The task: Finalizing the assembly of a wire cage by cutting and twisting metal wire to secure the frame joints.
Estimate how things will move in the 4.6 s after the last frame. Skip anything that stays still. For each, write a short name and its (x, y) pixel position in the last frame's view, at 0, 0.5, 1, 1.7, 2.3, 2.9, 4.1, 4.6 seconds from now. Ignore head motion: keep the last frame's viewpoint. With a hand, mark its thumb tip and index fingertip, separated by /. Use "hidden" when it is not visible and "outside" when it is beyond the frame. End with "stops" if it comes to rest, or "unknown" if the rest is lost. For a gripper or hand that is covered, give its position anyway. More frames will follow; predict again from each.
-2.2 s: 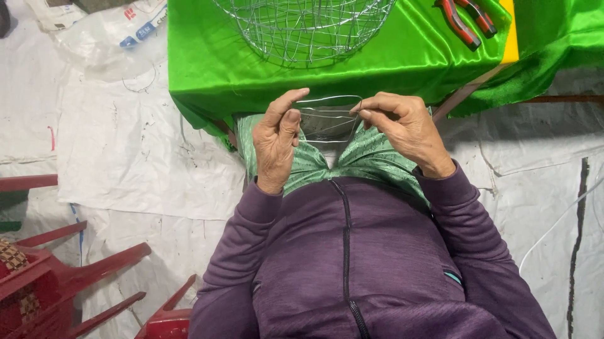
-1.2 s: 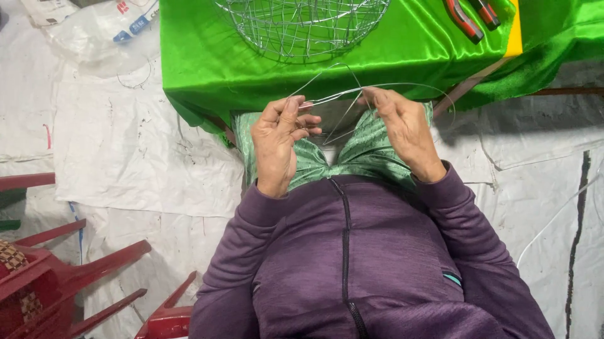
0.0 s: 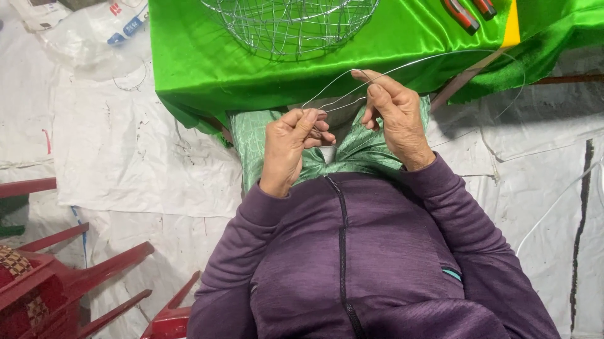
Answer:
left hand: (313, 111)/(322, 112) (311, 114)/(316, 115) (309, 115)/(312, 115) (301, 112)/(307, 118) (276, 107)/(303, 104) (294, 116)/(299, 115) (315, 77)/(333, 75) (330, 79)/(348, 77)
right hand: (371, 85)/(356, 70) (373, 74)/(358, 70) (353, 85)/(360, 76) (350, 98)/(354, 62) (362, 78)/(366, 75) (354, 81)/(358, 79) (374, 63)/(355, 65) (351, 73)/(378, 54)

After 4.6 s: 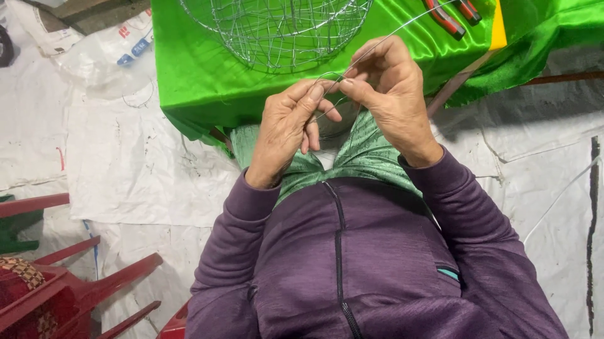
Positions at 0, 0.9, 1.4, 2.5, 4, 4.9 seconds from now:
small bent wire frame: (332, 108) (332, 116) (335, 115) (331, 117) (301, 106) (314, 98)
left hand: (319, 89)/(338, 85) (327, 79)/(331, 86) (321, 81)/(326, 87) (330, 88)/(334, 97) (282, 74)/(290, 84) (265, 115)/(273, 103)
right hand: (340, 82)/(363, 63) (332, 83)/(347, 71) (364, 61)/(354, 53) (352, 71)/(357, 70) (300, 58)/(307, 59) (329, 54)/(333, 56)

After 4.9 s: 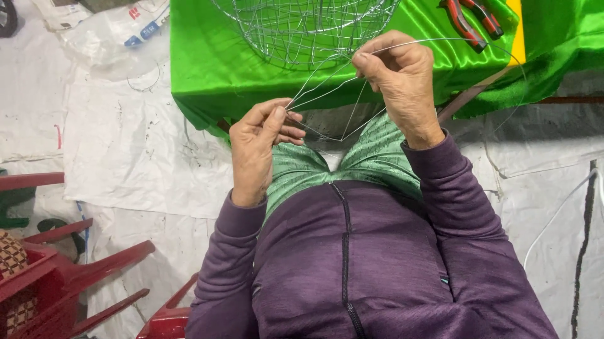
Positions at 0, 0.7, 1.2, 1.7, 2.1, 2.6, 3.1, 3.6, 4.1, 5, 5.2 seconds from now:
left hand: (283, 110)/(292, 99) (287, 113)/(287, 105) (298, 117)/(296, 102) (300, 118)/(300, 110) (302, 119)/(305, 112) (303, 120)/(305, 114) (302, 118)/(304, 115) (307, 121)/(306, 109) (292, 118)/(292, 105) (302, 125)/(294, 106) (301, 126)/(290, 106)
right hand: (355, 54)/(359, 57) (352, 60)/(358, 62) (345, 66)/(347, 71) (338, 72)/(333, 85) (339, 76)/(333, 91) (332, 93)/(334, 93) (339, 75)/(338, 76) (345, 70)/(345, 73) (357, 61)/(346, 70) (356, 65)/(351, 72) (352, 70)/(352, 73)

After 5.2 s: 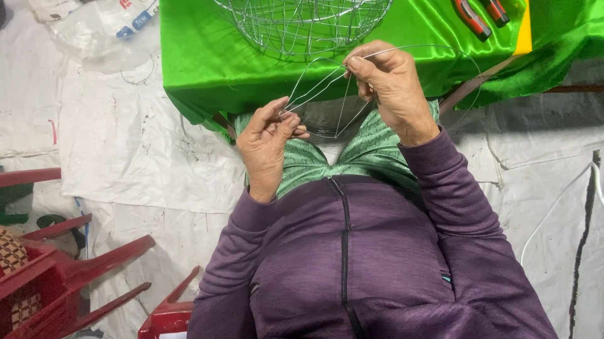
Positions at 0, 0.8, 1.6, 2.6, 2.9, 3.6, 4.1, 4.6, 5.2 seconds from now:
small bent wire frame: (326, 96) (322, 99) (322, 95) (321, 93) (323, 95) (320, 102) (326, 107) (330, 111) (333, 119)
left hand: (297, 120)/(286, 99) (284, 121)/(278, 119) (282, 115)/(300, 111) (316, 128)/(326, 125) (283, 112)/(288, 102) (275, 110)/(276, 106) (290, 115)/(300, 113) (302, 121)/(312, 123) (313, 104)/(321, 107)
right hand: (349, 61)/(350, 64) (344, 66)/(344, 68) (339, 65)/(338, 70) (346, 62)/(345, 71) (343, 68)/(341, 71) (334, 73)/(335, 79) (330, 76)/(334, 85) (335, 81)/(339, 89) (321, 95)/(320, 102)

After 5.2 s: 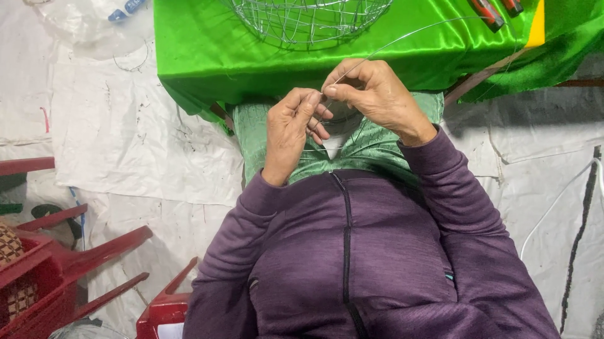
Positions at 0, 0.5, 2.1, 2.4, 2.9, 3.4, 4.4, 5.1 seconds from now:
small bent wire frame: (336, 113) (330, 106) (189, 86) (149, 89) (163, 85) (221, 63) (230, 53) (260, 48)
left hand: (315, 97)/(324, 100) (290, 81)/(308, 81) (127, 66)/(143, 57) (107, 67)/(116, 52) (116, 61)/(133, 44) (150, 47)/(171, 33) (149, 48)/(167, 32) (199, 50)/(217, 37)
right hand: (324, 88)/(323, 95) (354, 93)/(337, 102) outside outside (295, 3)/(287, 18) (264, 62)/(226, 47) (284, 80)/(284, 64) (299, 65)/(294, 70)

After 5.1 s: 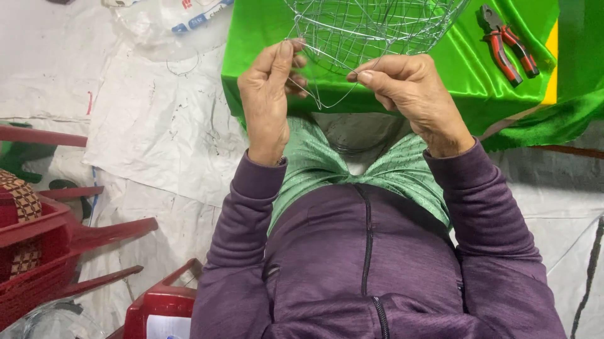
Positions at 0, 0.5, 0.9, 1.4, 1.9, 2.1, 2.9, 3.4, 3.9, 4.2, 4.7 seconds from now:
small bent wire frame: (332, 57) (336, 62) (338, 64) (340, 65) (342, 63) (341, 64) (347, 63) (353, 52) (353, 53) (352, 55) (357, 55)
left hand: (287, 48)/(300, 43) (303, 58)/(308, 52) (309, 65)/(309, 55) (314, 67)/(313, 61) (315, 67)/(314, 53) (315, 65)/(315, 57) (319, 60)/(322, 58) (334, 102)/(337, 97) (334, 103)/(337, 104) (340, 109)/(337, 109) (346, 114)/(345, 110)
right hand: (359, 76)/(353, 80) (361, 82)/(352, 82) (350, 73)/(367, 93) (349, 80)/(379, 98) (354, 76)/(388, 98) (354, 79)/(391, 99) (360, 76)/(385, 98) (393, 54)/(382, 79) (390, 58)/(378, 80) (390, 59)/(380, 79) (392, 61)/(382, 82)

